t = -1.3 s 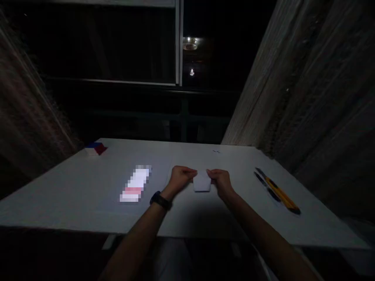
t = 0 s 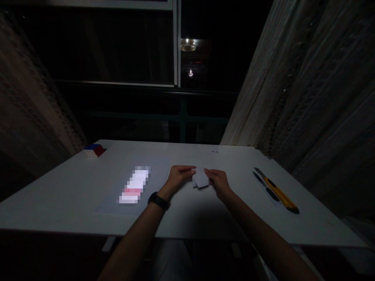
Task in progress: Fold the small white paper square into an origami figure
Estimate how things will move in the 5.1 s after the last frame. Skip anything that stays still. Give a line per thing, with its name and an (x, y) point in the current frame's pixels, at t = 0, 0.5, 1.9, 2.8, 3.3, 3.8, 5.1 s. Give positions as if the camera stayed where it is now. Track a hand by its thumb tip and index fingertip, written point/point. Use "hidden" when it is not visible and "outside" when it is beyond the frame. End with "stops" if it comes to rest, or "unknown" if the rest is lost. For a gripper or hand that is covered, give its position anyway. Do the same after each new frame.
small folded white paper: (200, 178) (201, 180) (192, 190) (192, 188) (192, 186) (194, 185) (186, 177)
left hand: (196, 173)/(196, 168) (194, 171)/(196, 170) (196, 174)/(194, 178) (195, 173)/(193, 177) (195, 171)/(193, 174) (195, 171)/(193, 176) (186, 165)/(185, 168)
right hand: (205, 170)/(204, 175) (205, 172)/(205, 177) (196, 180)/(199, 187) (196, 180)/(200, 186) (196, 177)/(202, 188) (202, 173)/(202, 178) (205, 179)/(204, 182)

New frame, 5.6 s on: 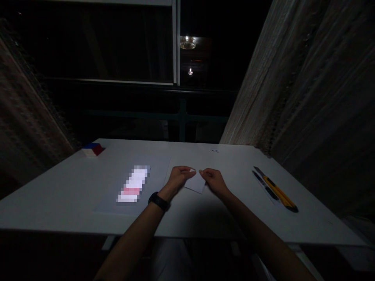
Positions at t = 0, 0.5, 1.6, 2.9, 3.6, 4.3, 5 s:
left hand: (197, 172)/(194, 172) (198, 178)/(197, 181) (198, 175)/(193, 182) (195, 169)/(193, 172) (195, 170)/(193, 174) (192, 166)/(190, 170) (194, 168)/(194, 170)
right hand: (200, 172)/(201, 177) (200, 174)/(202, 179) (202, 171)/(203, 175) (202, 173)/(204, 177) (201, 176)/(202, 178) (202, 174)/(203, 178) (202, 174)/(201, 168)

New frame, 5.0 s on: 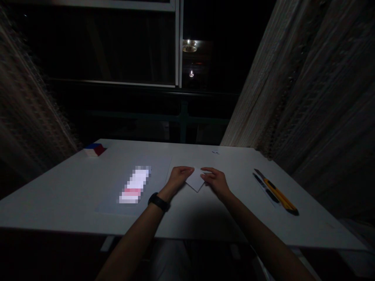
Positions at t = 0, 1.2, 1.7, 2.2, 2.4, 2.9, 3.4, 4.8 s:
small folded white paper: (196, 180) (201, 176) (199, 172) (197, 174) (197, 175) (200, 171) (197, 173) (196, 176)
left hand: (195, 170)/(195, 171) (201, 184)/(198, 180) (194, 171)/(192, 168) (192, 168)/(190, 167) (194, 170)/(191, 168) (192, 169)/(190, 169) (194, 171)/(193, 169) (194, 171)/(194, 168)
right hand: (202, 176)/(202, 170) (204, 173)/(204, 169) (207, 172)/(206, 167) (206, 172)/(205, 173) (206, 172)/(205, 174) (209, 169)/(207, 171) (205, 173)/(203, 166) (202, 176)/(205, 175)

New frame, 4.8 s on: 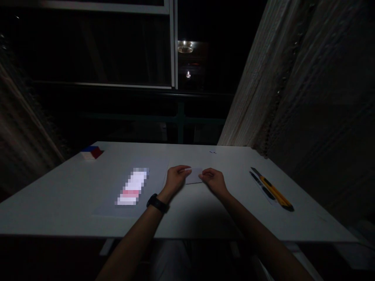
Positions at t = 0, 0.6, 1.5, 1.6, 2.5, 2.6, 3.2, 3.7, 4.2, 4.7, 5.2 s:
small folded white paper: (193, 176) (196, 168) (195, 173) (195, 175) (192, 175) (193, 174) (193, 171) (193, 168) (196, 171) (194, 174) (198, 184)
left hand: (192, 171)/(191, 168) (187, 166)/(192, 167) (192, 174)/(195, 170) (192, 173)/(194, 172) (191, 171)/(191, 171) (192, 172)/(191, 174) (192, 171)/(192, 172) (195, 178)/(196, 174) (195, 178)/(195, 174) (192, 174)/(192, 177) (191, 176)/(193, 175)
right hand: (199, 176)/(202, 175) (202, 174)/(202, 173) (198, 182)/(196, 173) (197, 183)/(195, 176) (196, 190)/(193, 183) (196, 189)/(193, 182) (201, 176)/(200, 177) (199, 179)/(198, 179) (200, 175)/(199, 177) (200, 176)/(205, 172) (200, 175)/(204, 169)

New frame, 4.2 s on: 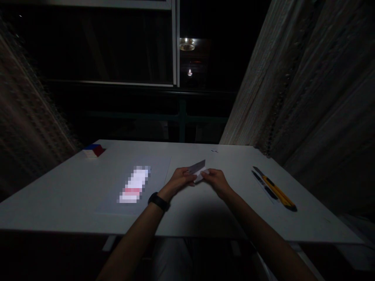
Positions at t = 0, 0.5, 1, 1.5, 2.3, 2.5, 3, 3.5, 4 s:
small folded white paper: (198, 170) (196, 173) (200, 183) (202, 190) (202, 183) (202, 183) (202, 181) (202, 184) (200, 184)
right hand: (202, 174)/(201, 176) (202, 175)/(207, 171) (202, 173)/(206, 168) (201, 175)/(195, 173) (202, 180)/(199, 176) (201, 181)/(198, 177) (203, 179)/(199, 173) stops

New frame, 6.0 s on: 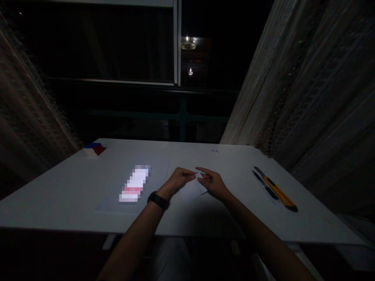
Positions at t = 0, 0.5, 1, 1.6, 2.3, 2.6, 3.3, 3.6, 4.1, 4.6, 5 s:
left hand: (197, 178)/(197, 175) (197, 178)/(197, 174) (196, 177)/(196, 178) (198, 179)/(194, 181) (198, 180)/(193, 182) (198, 181)/(193, 181) (198, 183)/(194, 184) (198, 184)/(193, 185) stops
right hand: (199, 180)/(196, 170) (200, 178)/(198, 168) (200, 179)/(197, 169) (199, 184)/(196, 171) (200, 184)/(197, 173) (201, 183)/(198, 173) (201, 185)/(197, 175) stops

